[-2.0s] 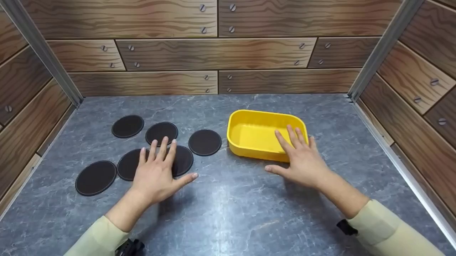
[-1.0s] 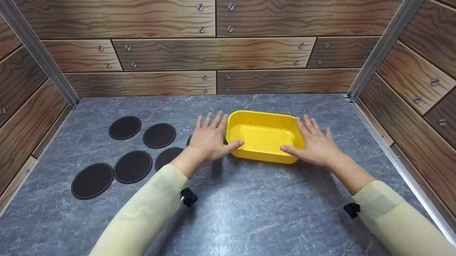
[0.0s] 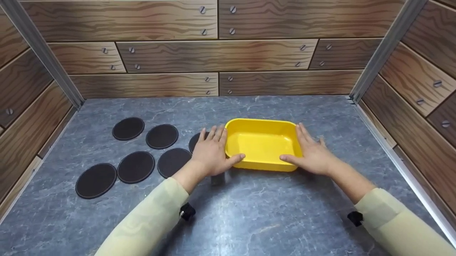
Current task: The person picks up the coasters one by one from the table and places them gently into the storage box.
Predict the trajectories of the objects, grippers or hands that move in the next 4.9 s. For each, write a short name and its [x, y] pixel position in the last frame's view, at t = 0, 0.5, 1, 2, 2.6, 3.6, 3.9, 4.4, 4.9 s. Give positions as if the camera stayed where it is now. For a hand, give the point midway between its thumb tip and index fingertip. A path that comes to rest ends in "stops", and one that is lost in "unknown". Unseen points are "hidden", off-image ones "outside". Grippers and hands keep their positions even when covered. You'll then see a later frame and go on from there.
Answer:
yellow plastic storage box: [262, 144] [259, 153] [256, 161] [255, 172] stops
left hand: [241, 143] [237, 154] [233, 164] [228, 174] [219, 167] [108, 142] [102, 151] [104, 163] [110, 174]
right hand: [295, 143] [292, 151] [290, 158] [292, 167] stops

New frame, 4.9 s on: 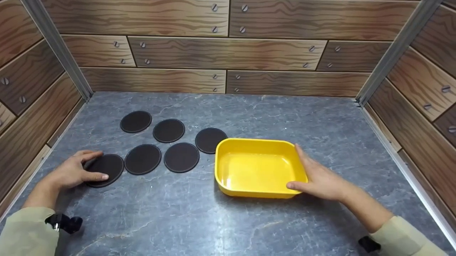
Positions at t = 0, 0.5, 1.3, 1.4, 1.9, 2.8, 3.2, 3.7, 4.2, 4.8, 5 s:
round black coaster: [104, 170] [104, 170] [104, 164] [105, 159] [149, 135] [231, 149] [245, 157] [251, 164] [255, 167] [257, 172] [257, 172]
left hand: [117, 166] [118, 168] [117, 155] [119, 152] [156, 131] [236, 145] [250, 155] [257, 162] [258, 166] [254, 154] [237, 143]

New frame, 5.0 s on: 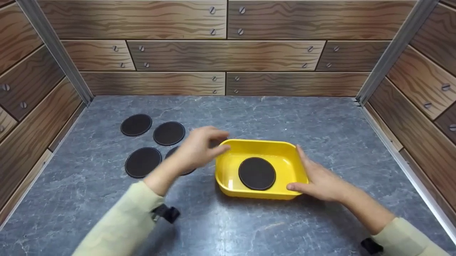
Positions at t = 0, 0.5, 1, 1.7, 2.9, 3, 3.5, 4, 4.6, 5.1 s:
left hand: [237, 145] [182, 132] [155, 141] [147, 153] [152, 162] stops

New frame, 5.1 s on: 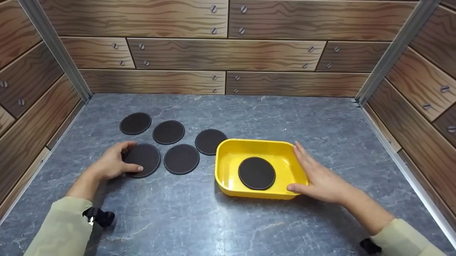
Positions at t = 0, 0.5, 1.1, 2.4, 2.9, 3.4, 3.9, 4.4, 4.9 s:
round black coaster: [141, 160] [140, 159] [164, 137] [244, 154] [251, 164] [257, 169] stops
left hand: [150, 158] [148, 149] [166, 129] [247, 149] [255, 159] [258, 166] [253, 158] [198, 119] [148, 108]

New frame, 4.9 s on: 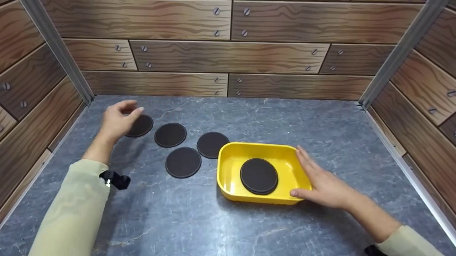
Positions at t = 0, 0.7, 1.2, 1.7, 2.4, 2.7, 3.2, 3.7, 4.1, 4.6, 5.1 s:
round black coaster: [138, 126] [138, 126] [139, 125] [140, 124] [139, 126] [138, 128] [131, 132] [130, 131] [136, 123] [162, 117] [195, 119]
left hand: [150, 110] [142, 122] [142, 126] [144, 126] [144, 128] [143, 130] [135, 133] [136, 131] [141, 125] [165, 119] [198, 120]

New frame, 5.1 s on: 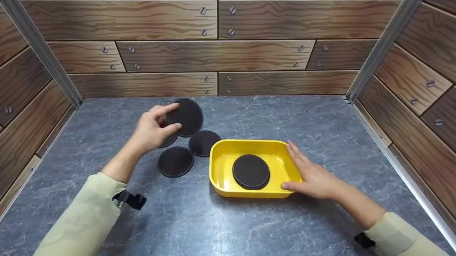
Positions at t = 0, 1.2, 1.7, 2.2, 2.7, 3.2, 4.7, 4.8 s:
round black coaster: [185, 117] [243, 149] [250, 160] [249, 165] [251, 167] stops
left hand: [188, 119] [247, 147] [255, 157] [253, 162] [253, 165] [218, 127] [164, 132] [165, 133]

